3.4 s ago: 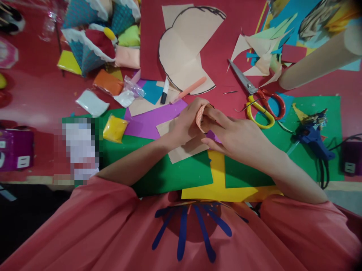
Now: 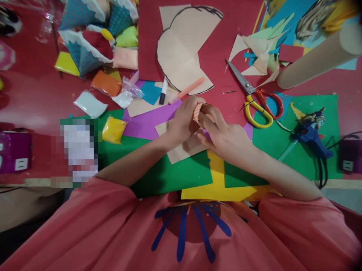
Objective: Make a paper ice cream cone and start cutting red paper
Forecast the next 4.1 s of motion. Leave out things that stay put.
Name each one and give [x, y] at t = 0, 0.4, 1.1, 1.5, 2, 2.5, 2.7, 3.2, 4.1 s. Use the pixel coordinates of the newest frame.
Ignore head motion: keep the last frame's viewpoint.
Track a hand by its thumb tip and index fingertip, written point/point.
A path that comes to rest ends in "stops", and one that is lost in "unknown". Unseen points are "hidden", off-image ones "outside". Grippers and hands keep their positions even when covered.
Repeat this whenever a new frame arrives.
orange checkered paper cone: [199, 114] [198, 114] [198, 116] [199, 117] [204, 113] [210, 110] [210, 112] [204, 119] [199, 115]
left hand: [208, 111]/[203, 109] [206, 108]/[203, 109] [204, 114]/[201, 112] [205, 116]/[202, 112] [206, 120]/[203, 112] [206, 119]/[207, 102] [204, 119]/[204, 112] [209, 123]/[205, 116] [202, 114]/[200, 113]
right hand: [201, 132]/[196, 113] [203, 131]/[194, 117] [203, 133]/[197, 119] [206, 131]/[198, 122] [212, 121]/[209, 121] [214, 107]/[215, 115] [211, 106]/[210, 106] [207, 118]/[204, 120] [196, 136]/[196, 121]

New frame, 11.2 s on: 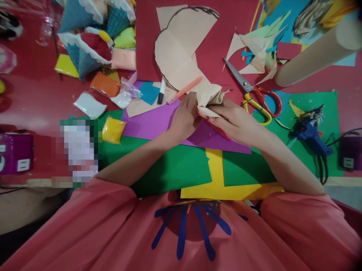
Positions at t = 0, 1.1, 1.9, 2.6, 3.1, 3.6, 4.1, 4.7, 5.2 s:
orange checkered paper cone: hidden hidden [205, 103] [204, 106] [207, 108] [200, 101] [201, 102] [200, 103] [204, 113]
beige paper sheet with serrated edge: [208, 99] [210, 106] [212, 105] [215, 97] [220, 99] [206, 85] [209, 88] [209, 91] [216, 107]
right hand: [206, 116]/[202, 119] [204, 128]/[208, 123] [203, 120]/[208, 116] [210, 106]/[213, 115] [211, 114]/[212, 112] [213, 104]/[203, 100] [219, 101]/[213, 101] [217, 101]/[208, 103] [208, 111]/[214, 111]

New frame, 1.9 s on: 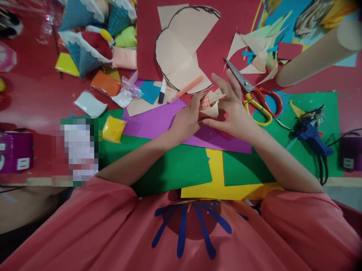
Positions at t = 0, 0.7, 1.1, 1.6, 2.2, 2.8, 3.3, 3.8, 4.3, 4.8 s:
orange checkered paper cone: [205, 103] [205, 105] [208, 108] [201, 100] [201, 101] [200, 103] [205, 113] [200, 110] [203, 113] [198, 113]
beige paper sheet with serrated edge: [213, 105] [216, 97] [221, 99] [208, 84] [210, 88] [210, 91] [217, 107] [210, 98] [214, 100] [208, 92]
left hand: [205, 119]/[205, 97] [209, 116]/[206, 92] [211, 117]/[213, 97] [210, 107]/[204, 87] [209, 110]/[203, 86] [208, 109]/[202, 90] [213, 118]/[215, 102] [207, 112]/[206, 94] [212, 116]/[209, 98] [209, 118]/[205, 93]
right hand: [204, 119]/[208, 116] [211, 106]/[214, 115] [211, 114]/[213, 111] [214, 103]/[204, 99] [220, 100]/[214, 101] [218, 100]/[209, 102] [209, 111]/[215, 111] [206, 124]/[203, 109] [207, 111]/[209, 106] [209, 117]/[200, 112]

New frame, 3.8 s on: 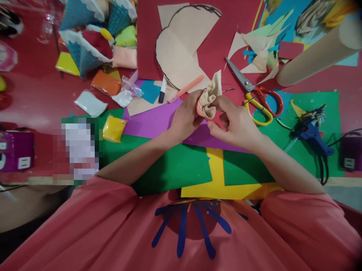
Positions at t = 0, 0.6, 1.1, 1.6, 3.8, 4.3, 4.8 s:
beige paper sheet with serrated edge: [210, 98] [214, 100] [208, 92] [208, 91] [204, 99] [210, 102] [212, 107]
right hand: [206, 123]/[203, 108] [208, 111]/[210, 105] [209, 116]/[201, 112] [204, 121]/[198, 113] [204, 123]/[194, 111] [210, 110]/[205, 107] [207, 114]/[208, 118]

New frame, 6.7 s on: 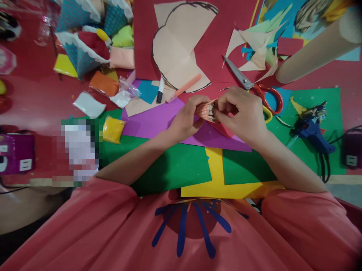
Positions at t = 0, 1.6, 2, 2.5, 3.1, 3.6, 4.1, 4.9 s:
orange checkered paper cone: [204, 111] [201, 114] [202, 115] [200, 112] [199, 114] [199, 115] [200, 117] [195, 112]
beige paper sheet with serrated edge: [213, 111] hidden [207, 110] [209, 111] [208, 114] [205, 115] [204, 115] [198, 108]
left hand: [209, 118]/[209, 101] [211, 120]/[206, 104] [208, 122]/[208, 106] [207, 120]/[206, 103] [213, 122]/[209, 104] [214, 121]/[210, 108] [214, 124]/[210, 106] [207, 111]/[200, 102]

